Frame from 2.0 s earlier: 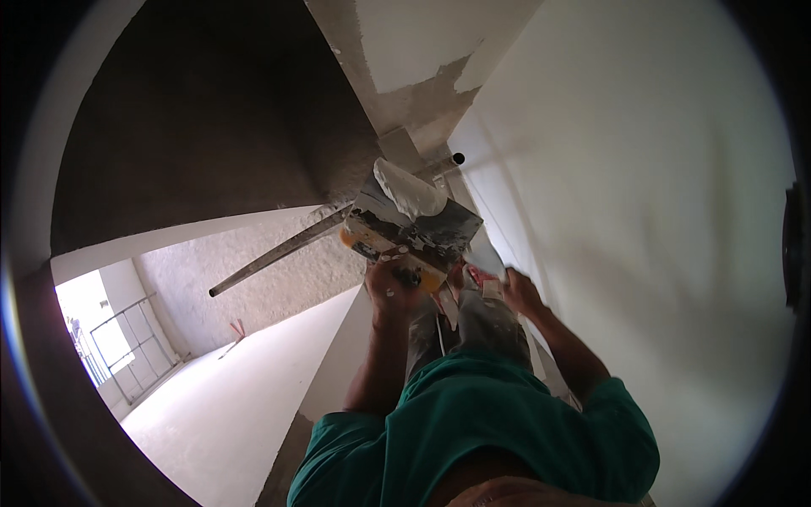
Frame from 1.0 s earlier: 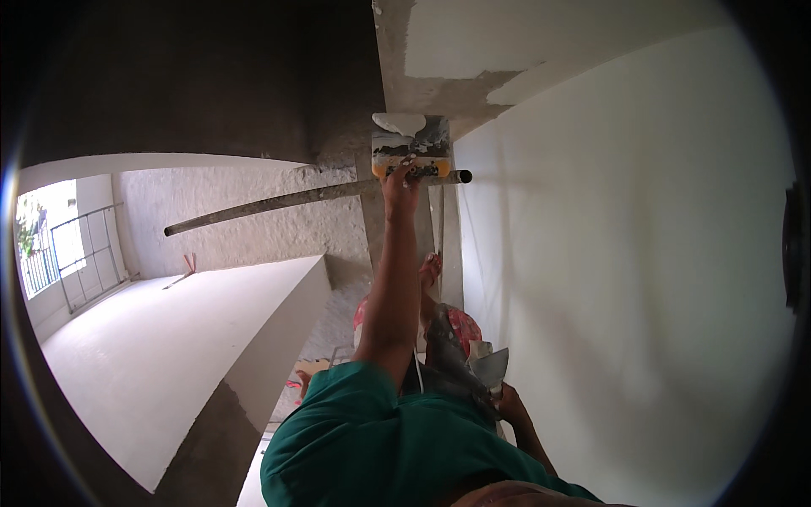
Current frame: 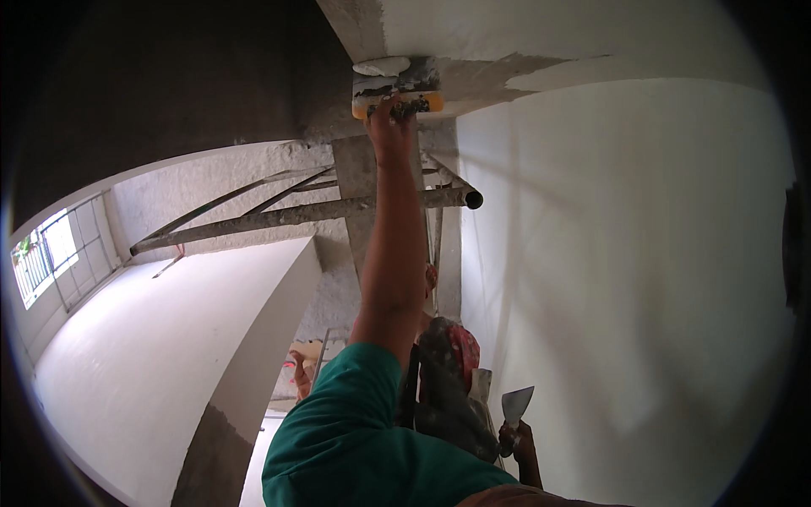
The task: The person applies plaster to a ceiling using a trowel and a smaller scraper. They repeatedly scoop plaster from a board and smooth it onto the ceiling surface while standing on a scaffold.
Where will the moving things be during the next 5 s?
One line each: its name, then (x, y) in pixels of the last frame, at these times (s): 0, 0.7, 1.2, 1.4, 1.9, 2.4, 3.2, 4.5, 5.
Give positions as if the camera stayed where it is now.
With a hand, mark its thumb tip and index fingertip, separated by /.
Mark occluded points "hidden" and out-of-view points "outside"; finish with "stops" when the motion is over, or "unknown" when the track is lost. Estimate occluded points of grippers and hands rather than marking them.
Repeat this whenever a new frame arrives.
wide steel trowel with orange grip: (397, 89) (401, 84) (408, 55) outside outside (387, 145) (395, 119) (399, 155) (398, 126)
small metal scraper: (516, 408) (510, 392) (505, 383) (506, 381) (512, 381) (510, 401) (502, 390) (510, 394) (506, 385)
left hand: (392, 100)/(384, 92) (398, 88)/(385, 76) (403, 44)/(390, 37) outside unknown
right hand: (503, 429)/(505, 430) (501, 411)/(500, 410) (497, 399)/(493, 401) (497, 397)/(493, 397) (501, 396)/(498, 396) (501, 417)/(499, 418) (494, 404)/(491, 405) (501, 408)/(499, 410) (498, 400)/(495, 402)

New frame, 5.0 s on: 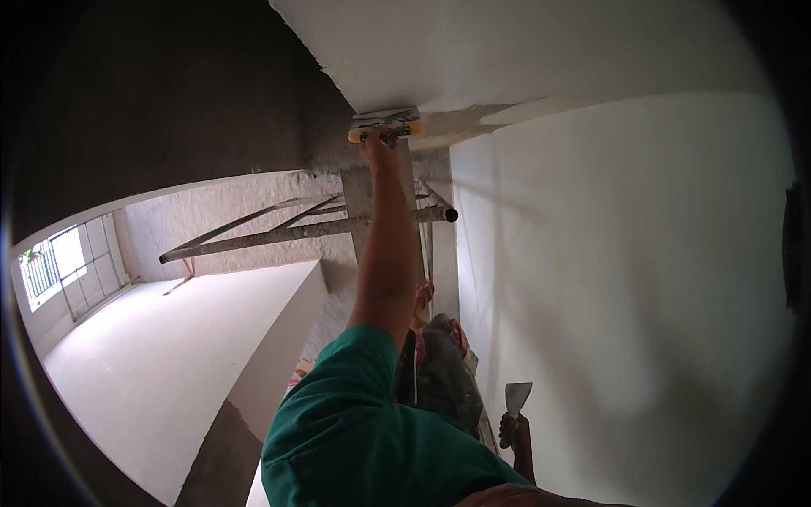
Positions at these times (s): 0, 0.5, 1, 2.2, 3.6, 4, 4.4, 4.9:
wide steel trowel with orange grip: (385, 125) (359, 56) hidden (443, 461) (388, 139) (385, 128) (375, 94) hidden
small metal scraper: (517, 399) (513, 392) (516, 390) (508, 419) (511, 396) (514, 386) (513, 384) (509, 389)
left hand: (380, 125)/(378, 126) (342, 43)/(345, 50) unknown
right hand: (508, 416)/(505, 417) (505, 408)/(502, 409) (507, 406)/(502, 405) (522, 443)/(539, 411) (507, 417)/(519, 399) (510, 406)/(521, 388) (512, 396)/(515, 384) (509, 401)/(508, 390)

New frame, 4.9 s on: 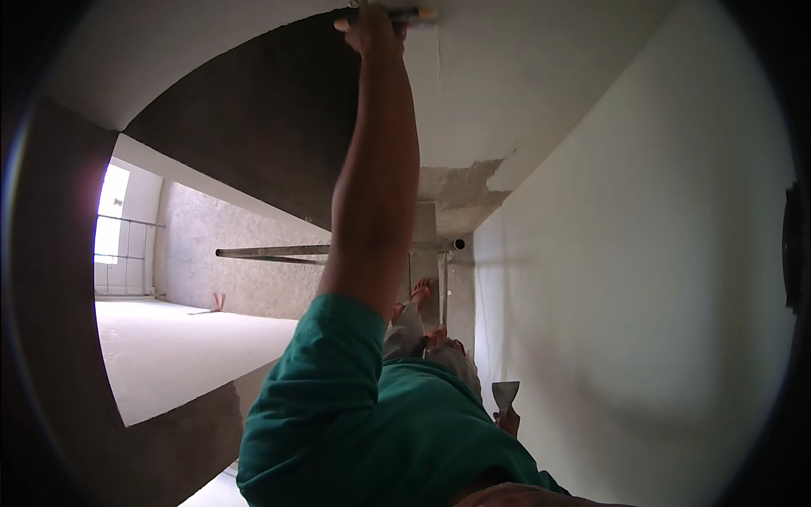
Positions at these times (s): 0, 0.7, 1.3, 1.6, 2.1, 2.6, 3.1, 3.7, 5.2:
wide steel trowel with orange grip: (388, 18) (388, 191) (454, 262) (408, 229) (353, 199) (401, 182) (413, 160) (394, 111) (372, 230)
small metal scraper: (504, 397) (517, 291) (494, 240) (497, 245) (504, 306) (497, 314) (477, 291) (471, 272) (427, 239)
left hand: (377, 7)/(380, 11) (381, 214)/(371, 195) (436, 286)/(448, 255) (396, 246)/(397, 228) (347, 214)/(344, 200) (391, 187)/(400, 189) (403, 162)/(414, 165) (380, 112)/(394, 111) (371, 259)/(367, 245)
right hand: (504, 407)/(503, 399) (512, 322)/(519, 299) (497, 285)/(505, 250) (505, 286)/(514, 248) (503, 332)/(508, 315) (492, 337)/(497, 329) (472, 311)/(477, 305) (468, 295)/(472, 287) (440, 276)/(445, 246)

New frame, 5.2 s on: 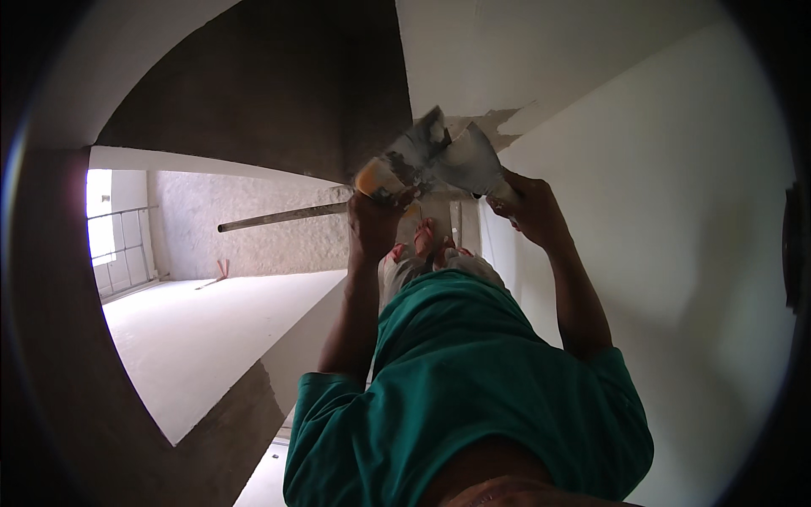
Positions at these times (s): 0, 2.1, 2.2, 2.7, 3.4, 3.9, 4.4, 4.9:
wide steel trowel with orange grip: (405, 158) (359, 89) (354, 86) (418, 8) (409, 2) outside outside hidden
small metal scraper: (471, 165) (455, 176) (455, 174) (465, 173) stops
left hand: (408, 194)/(401, 177) (363, 112)/(347, 100) (360, 108)/(343, 97) (398, 3)/outside outside (369, 13)/outside outside outside
right hand: (492, 207)/(492, 171) (463, 187)/(470, 184) (460, 187)/(468, 185) (470, 188)/(476, 186) stops

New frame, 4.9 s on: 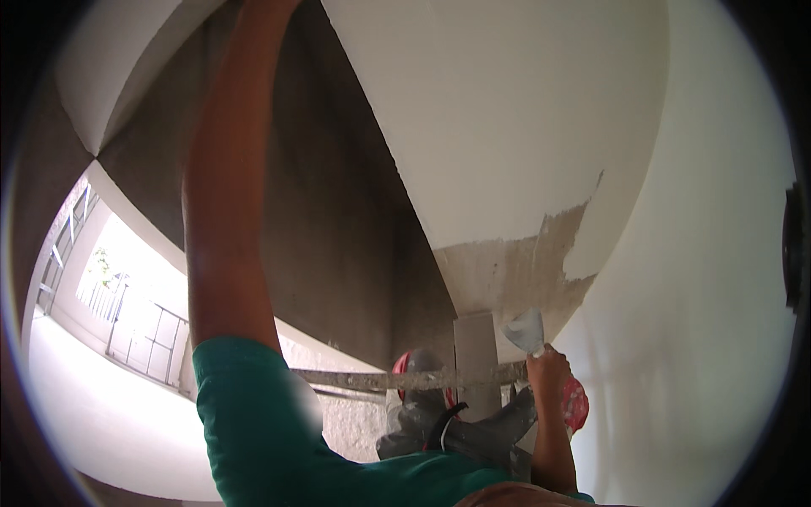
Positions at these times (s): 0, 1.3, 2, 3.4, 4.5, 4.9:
wide steel trowel with orange grip: hidden hidden (440, 198) (437, 120) (419, 117) (413, 117)
left hand: outside outside (434, 214)/(453, 189) (424, 142)/(448, 105) outside (374, 116)/(386, 74)

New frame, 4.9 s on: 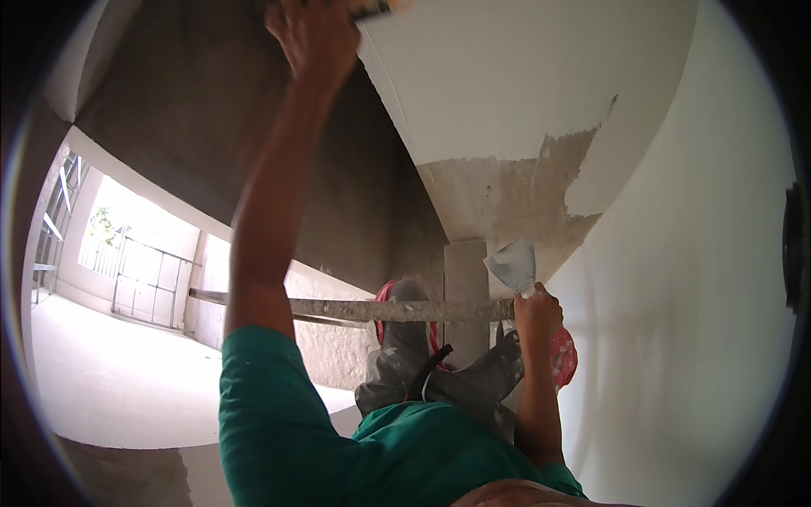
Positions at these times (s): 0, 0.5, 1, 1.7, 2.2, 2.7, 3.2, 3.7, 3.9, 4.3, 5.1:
wide steel trowel with orange grip: (374, 8) (419, 180) outside hidden hidden outside outside (440, 22) (451, 25) (452, 72) (452, 141)
left hand: (326, 10)/outside (413, 197)/(429, 173) outside unknown

